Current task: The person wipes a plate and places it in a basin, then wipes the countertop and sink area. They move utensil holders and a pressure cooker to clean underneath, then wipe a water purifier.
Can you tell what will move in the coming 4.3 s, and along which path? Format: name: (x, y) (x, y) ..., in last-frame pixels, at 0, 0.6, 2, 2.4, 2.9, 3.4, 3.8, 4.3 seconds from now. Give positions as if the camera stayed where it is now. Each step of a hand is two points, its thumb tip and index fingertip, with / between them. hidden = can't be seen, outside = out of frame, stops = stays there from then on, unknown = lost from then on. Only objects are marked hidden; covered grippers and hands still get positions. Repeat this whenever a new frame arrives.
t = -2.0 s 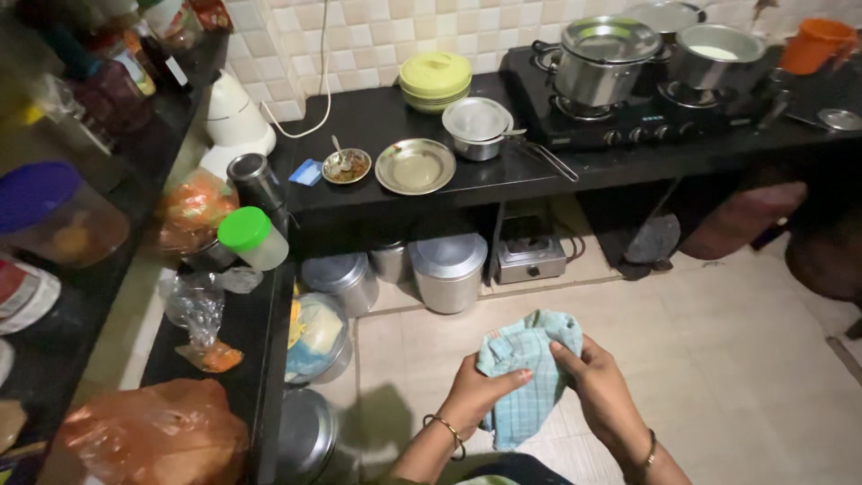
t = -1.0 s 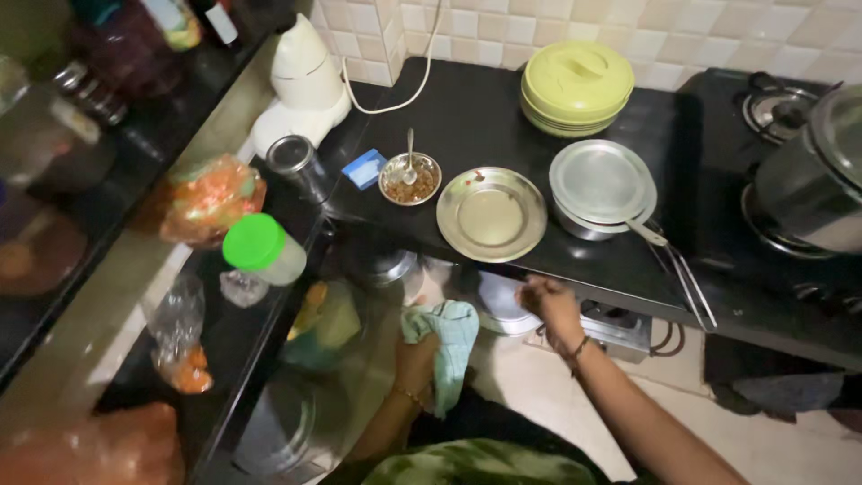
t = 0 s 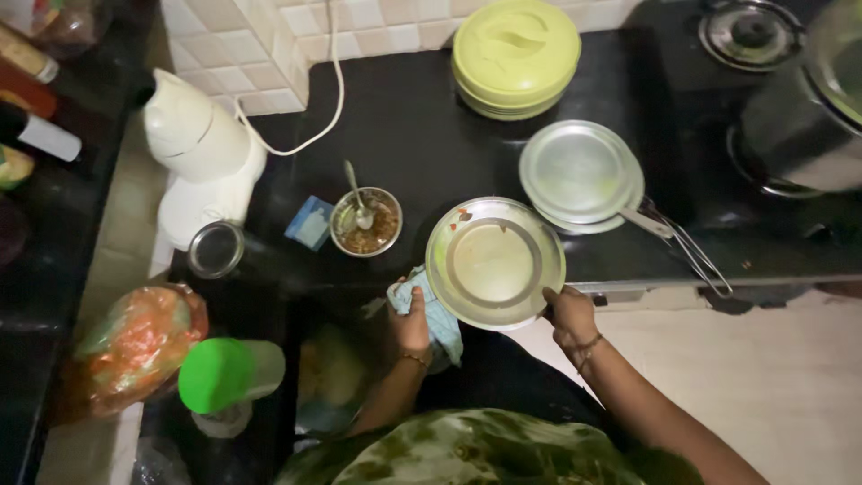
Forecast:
light blue cloth: (431, 317) (530, 374) outside outside outside outside outside outside
steel plate: (496, 263) (624, 372) outside outside outside outside outside outside
left hand: (417, 291)/(405, 282) (543, 358)/(534, 338) outside outside outside outside outside outside
right hand: (545, 290)/(543, 287) (681, 423)/(671, 417) outside outside outside outside outside outside

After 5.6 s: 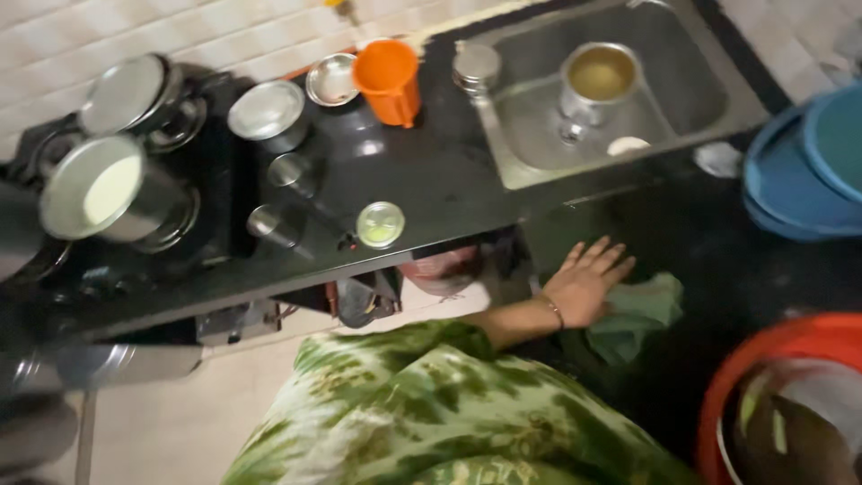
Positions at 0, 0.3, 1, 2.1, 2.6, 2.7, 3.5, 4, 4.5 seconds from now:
small round steel lid: (380, 224) (380, 224) (377, 218) (348, 189) (368, 138) (379, 128) (534, 202) (674, 245) (807, 452)
small steel tumbler: (267, 224) (267, 224) (267, 224) (238, 175) (277, 146) stops
orange plastic mug: (388, 81) (388, 81) (388, 81) (388, 81) (388, 81) (395, 72) (558, 155) (699, 185) (694, 178)
left hand: (609, 309)/(630, 258) (492, 281)/(488, 232) (343, 240)/(327, 205) (262, 187)/(231, 159) (302, 164)/(273, 128) (306, 166)/(271, 130) (514, 160)/(500, 137) (614, 223)/(611, 189) (611, 304)/(621, 284)
right hand: (765, 391)/(777, 395) (550, 272)/(546, 260) (365, 237)/(366, 196) (337, 210)/(343, 168) (356, 162)/(361, 118) (370, 151)/(375, 104) (512, 222)/(547, 176) (644, 260)/(695, 228) (760, 430)/(845, 453)

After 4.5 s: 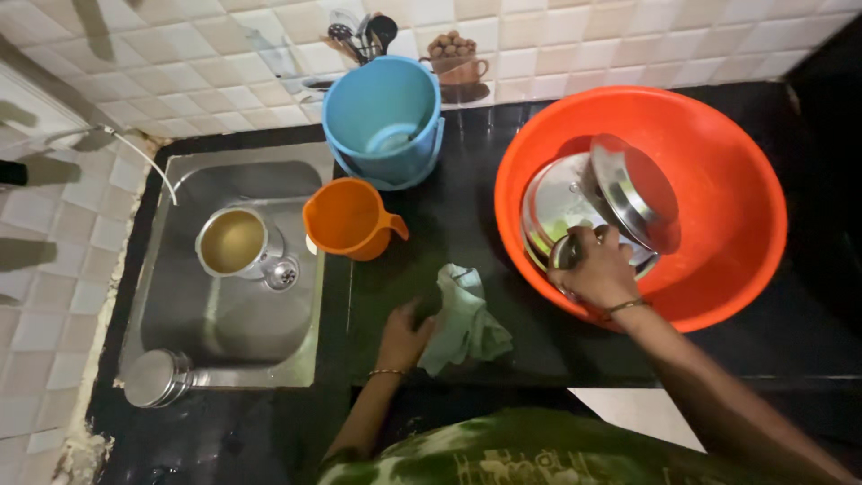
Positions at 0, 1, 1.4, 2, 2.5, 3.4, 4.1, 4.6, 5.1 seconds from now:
light blue cloth: (463, 323) (463, 323) (463, 323) (463, 323) (463, 323) (496, 334) (556, 309) (637, 221) (711, 181)
steel plate: (633, 193) (633, 193) (633, 193) (415, 330) outside outside stops
small round steel lid: (567, 252) (657, 255) (657, 255) (517, 359) outside (267, 475) (267, 475) (267, 475) hidden
large red plastic basin: (640, 206) (626, 195) (620, 199) (466, 306) outside outside stops
left hand: (429, 321)/(414, 302) (536, 281)/(536, 285) (559, 275)/(547, 260) outside/(446, 474) outside (410, 412)/(401, 391) (533, 313)/(519, 273) (540, 294)/(501, 250) (532, 298)/(500, 256)
right hand: (549, 275)/(570, 228) (665, 288)/(661, 291) (667, 299)/(663, 299) (586, 384)/(567, 370) outside/(370, 475) (519, 302)/(523, 281) (508, 332)/(521, 295) (594, 219)/(616, 195) (662, 184)/(684, 157)

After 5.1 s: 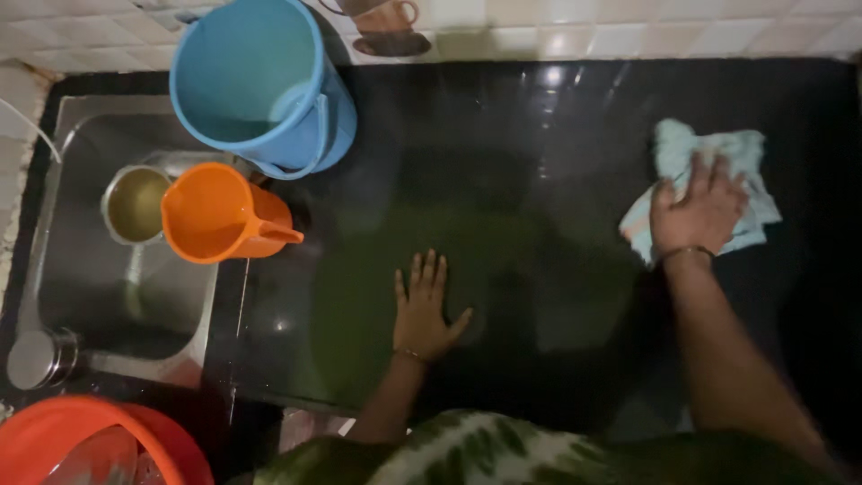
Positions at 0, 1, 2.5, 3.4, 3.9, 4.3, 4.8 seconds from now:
light blue cloth: (703, 189) (518, 121) (778, 195) (550, 321) (677, 349) (644, 283) (542, 288)
blue plastic bucket: (261, 88) (261, 88) (261, 88) (261, 88) (261, 88) (261, 88) (272, 107)
left hand: (468, 308)/(437, 256) (453, 243)/(434, 206) (536, 269)/(522, 219) (522, 273)/(513, 228) (522, 263)/(507, 218) (475, 280)/(461, 243) (284, 155)/(278, 179)
right hand: (643, 184)/(677, 152) (515, 131)/(505, 98) (744, 184)/(786, 155) (568, 365)/(576, 333) (640, 373)/(659, 348) (621, 320)/(624, 286) (519, 316)/(520, 282)

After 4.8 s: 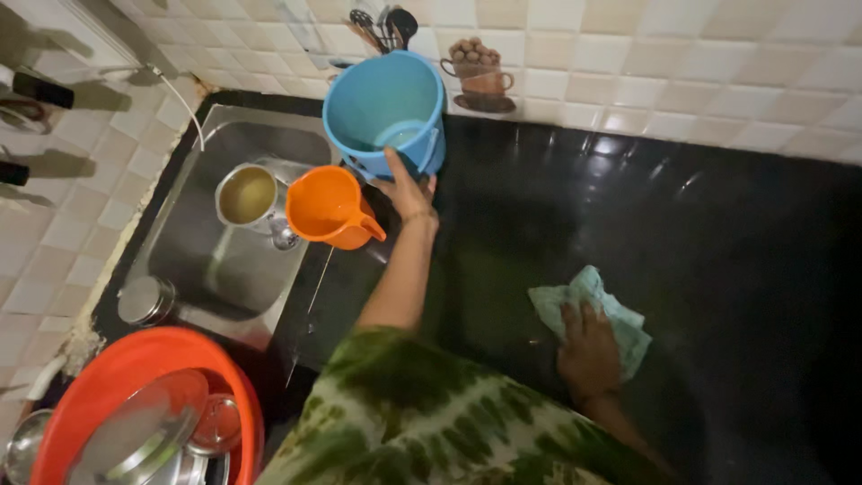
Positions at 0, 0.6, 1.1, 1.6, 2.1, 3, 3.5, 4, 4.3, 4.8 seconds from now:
light blue cloth: (590, 321) (592, 320) (598, 327) (521, 331) (494, 221) (472, 135) (378, 322) (532, 291) (430, 360) (346, 290)
orange plastic mug: (331, 207) (331, 207) (331, 207) (332, 219) (357, 117) stops
blue plastic bucket: (385, 116) (556, 122) (724, 146) (694, 205) stops
left hand: (387, 154)/(371, 178) (535, 166)/(509, 156) (651, 195)/(617, 178) (332, 234)/(307, 253) (350, 129)/(337, 120) (365, 211)/(343, 193) (349, 257)/(337, 239) (363, 309)/(346, 290) (338, 339)/(318, 324) (330, 386)/(309, 375)
right hand: (567, 333)/(573, 300) (564, 342)/(568, 303) (553, 333)/(557, 299) (497, 349)/(493, 316) (478, 236)/(476, 207) (448, 135)/(452, 112) (370, 340)/(363, 328) (510, 307)/(508, 282) (433, 373)/(415, 359) (334, 313)/(323, 296)

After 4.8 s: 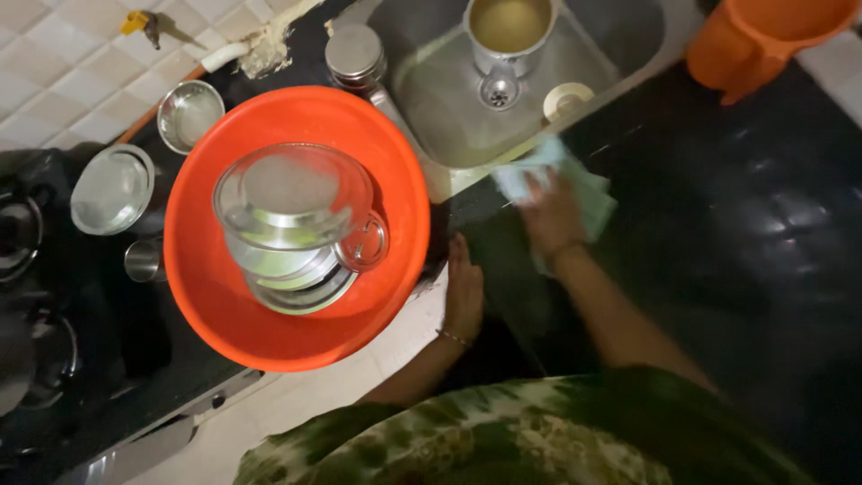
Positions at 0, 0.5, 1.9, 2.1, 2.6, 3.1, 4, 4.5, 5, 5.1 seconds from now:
light blue cloth: (555, 195) (515, 283) (635, 413) (705, 479) hidden hidden hidden hidden hidden hidden
steel plate: (292, 197) (292, 197) (611, 243) (743, 324) outside outside hidden hidden hidden hidden
small round steel lid: (361, 241) (361, 241) (583, 330) (675, 397) outside hidden hidden hidden hidden hidden
large red plastic basin: (296, 229) (294, 226) (573, 278) (690, 333) outside outside stops
left hand: (474, 268)/(459, 240) (399, 292)/(414, 272) (497, 350)/(495, 352) (571, 373)/(583, 363) (651, 361)/(616, 344) (657, 161)/(671, 104) unknown
right hand: (525, 207)/(527, 182) (504, 311)/(490, 283) (638, 389)/(650, 374) (717, 449)/(734, 441) unknown

